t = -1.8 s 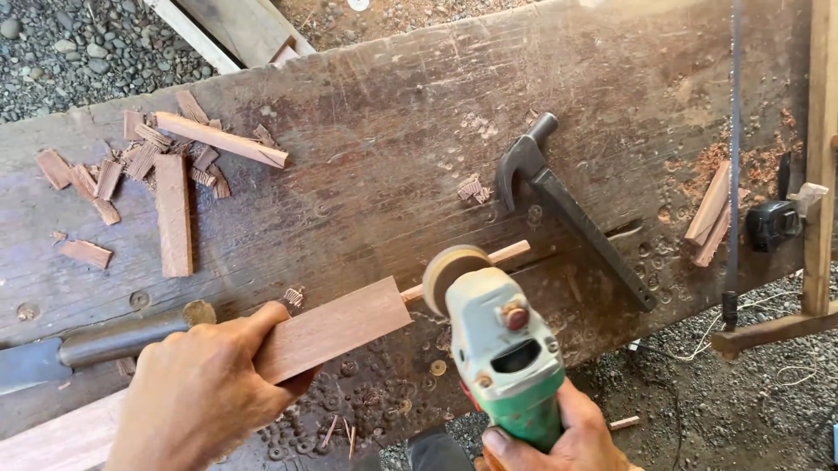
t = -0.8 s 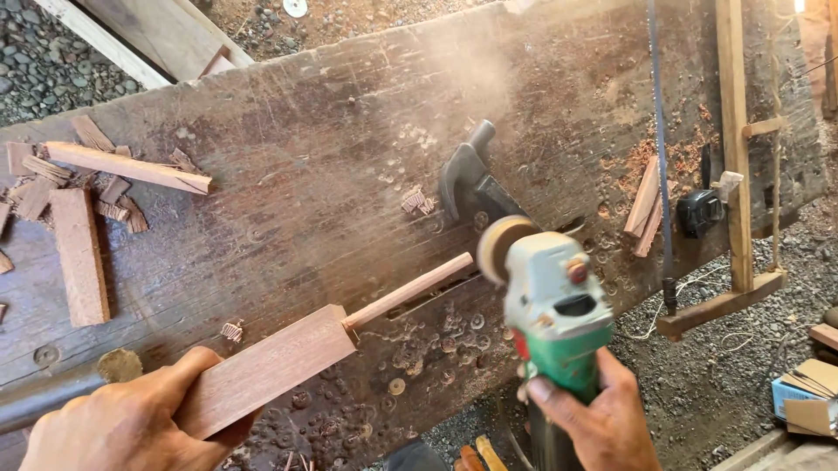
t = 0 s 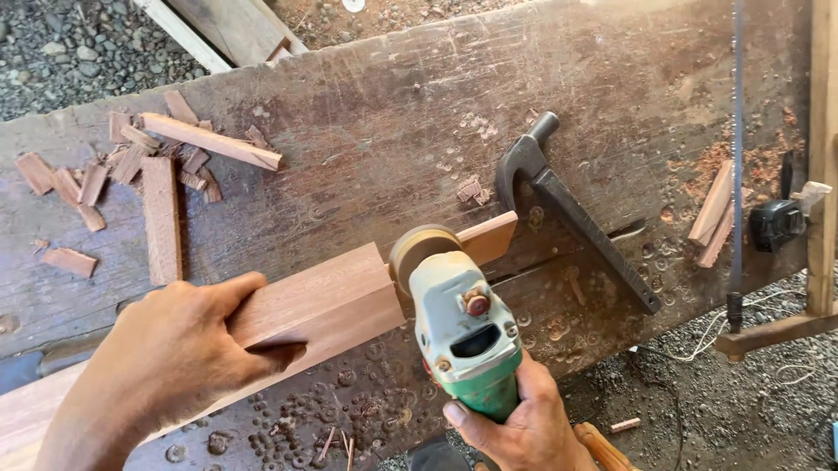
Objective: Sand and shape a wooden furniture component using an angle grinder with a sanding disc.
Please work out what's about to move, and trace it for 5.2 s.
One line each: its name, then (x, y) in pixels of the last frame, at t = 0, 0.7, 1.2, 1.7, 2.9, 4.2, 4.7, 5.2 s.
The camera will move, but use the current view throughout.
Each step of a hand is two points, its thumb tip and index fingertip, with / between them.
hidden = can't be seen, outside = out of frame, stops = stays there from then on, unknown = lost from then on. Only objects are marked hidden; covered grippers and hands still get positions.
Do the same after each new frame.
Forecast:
wooden board with tenon: (223, 347) (227, 347) (240, 353) (237, 364) (222, 369) (220, 348) (209, 352) (221, 347)
green and silver angle grinder: (469, 343) (572, 309) (485, 370) (612, 330) (503, 373) (606, 308) (476, 351) (480, 342)
left hand: (299, 349)/(259, 326) (292, 361)/(256, 298) (281, 385)/(260, 331) (275, 387)/(257, 336) (305, 371)/(271, 334) (291, 370)/(262, 312) (303, 352)/(255, 328) (291, 355)/(252, 325)
right hand: (451, 403)/(457, 353) (543, 362)/(546, 332) (489, 431)/(497, 345) (583, 384)/(582, 353) (488, 434)/(501, 376) (566, 353)/(569, 326) (456, 408)/(461, 364) (460, 403)/(466, 359)

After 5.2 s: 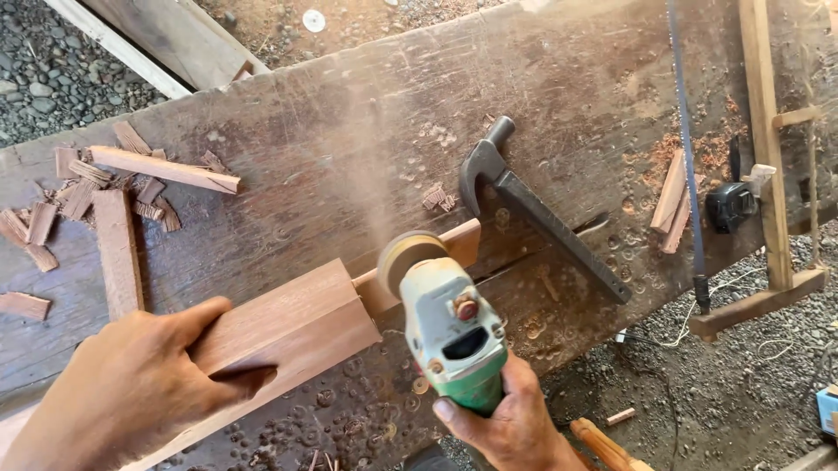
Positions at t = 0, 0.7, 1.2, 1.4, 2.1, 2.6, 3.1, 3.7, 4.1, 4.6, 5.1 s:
wooden board with tenon: (190, 373) (188, 413) (202, 417) (212, 405) (219, 427) (215, 431) (249, 409) (234, 443) (271, 430) (264, 442) (274, 436)
green and silver angle grinder: (456, 343) (538, 362) (468, 393) (462, 397) (620, 365) (492, 402) (516, 387) (549, 432) (512, 460) (603, 439) (562, 455)
left hand: (264, 374)/(223, 347) (273, 408)/(241, 364) (280, 421)/(246, 378) (265, 414)/(248, 362) (282, 432)/(260, 386) (292, 428)/(263, 383) (250, 447)/(243, 375) outside/(291, 402) (314, 461)/(311, 403) (322, 463)/(314, 426) (323, 470)/(313, 434)
right hand: (439, 406)/(444, 362) (519, 426)/(521, 373) (461, 464)/(471, 381) (453, 466)/(468, 367) (578, 421)/(583, 372) outside/(493, 390) (515, 470)/(513, 383) outside/(550, 432) outside/(536, 448) outside/(598, 449) outside/(567, 439)

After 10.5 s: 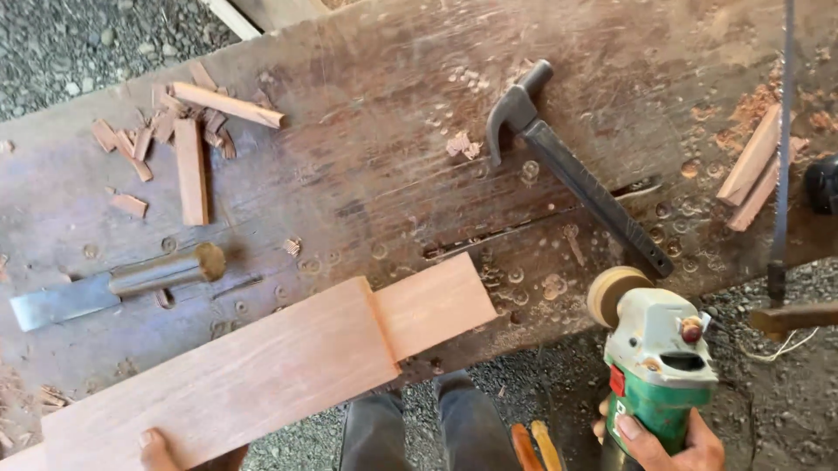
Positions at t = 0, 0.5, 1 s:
wooden board with tenon: hidden (236, 383) (189, 362)
green and silver angle grinder: (655, 373) (660, 380) (667, 387)

